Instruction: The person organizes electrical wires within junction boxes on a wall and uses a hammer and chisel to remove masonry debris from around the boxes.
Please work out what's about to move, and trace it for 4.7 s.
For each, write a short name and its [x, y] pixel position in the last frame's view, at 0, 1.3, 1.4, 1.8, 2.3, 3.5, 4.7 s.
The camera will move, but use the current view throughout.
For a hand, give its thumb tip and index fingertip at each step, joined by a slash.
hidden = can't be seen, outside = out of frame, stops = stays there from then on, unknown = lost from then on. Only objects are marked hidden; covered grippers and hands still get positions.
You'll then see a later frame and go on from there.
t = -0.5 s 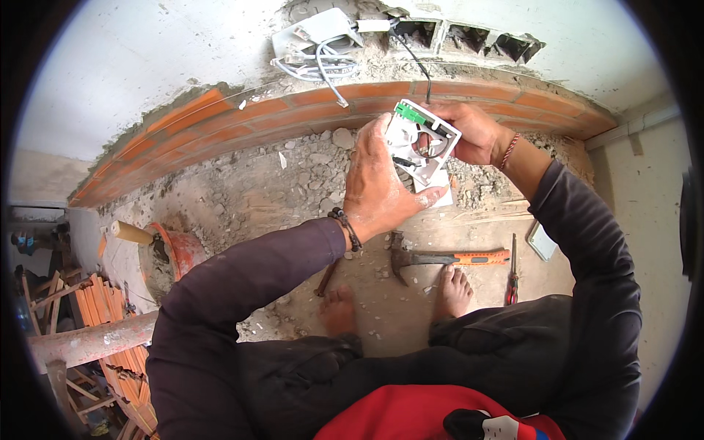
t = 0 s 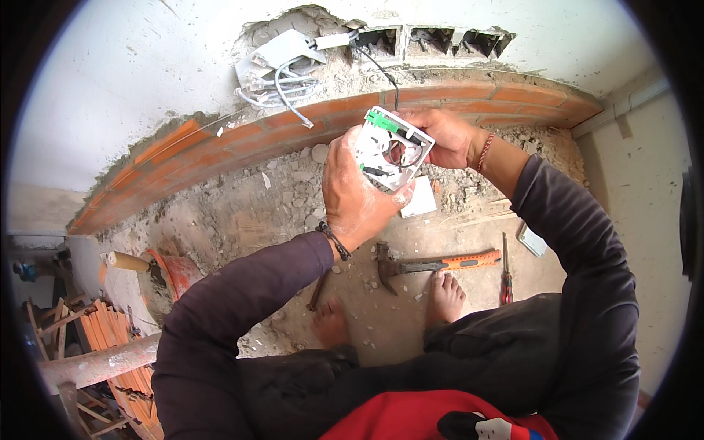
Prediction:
white open fiber terminal box with green connectors: [393, 150] [382, 147] [380, 148] [375, 145] [373, 147] [397, 135] hidden
white junction box with coiled grey cable: [279, 57] [279, 57] [279, 57] [279, 57] [279, 57] [279, 57] [301, 78]
left hand: [405, 181]/[365, 127] [394, 181]/[347, 125] [394, 181]/[344, 123] [390, 182]/[327, 124] [387, 185]/[329, 124] [304, 58]/[287, 20] [297, 95]/[299, 61]
right hand: [393, 117]/[375, 124] [388, 115]/[374, 127] [388, 115]/[374, 127] [388, 116]/[374, 129] [386, 118]/[372, 129] [398, 117]/[399, 129] [322, 49]/[322, 69]

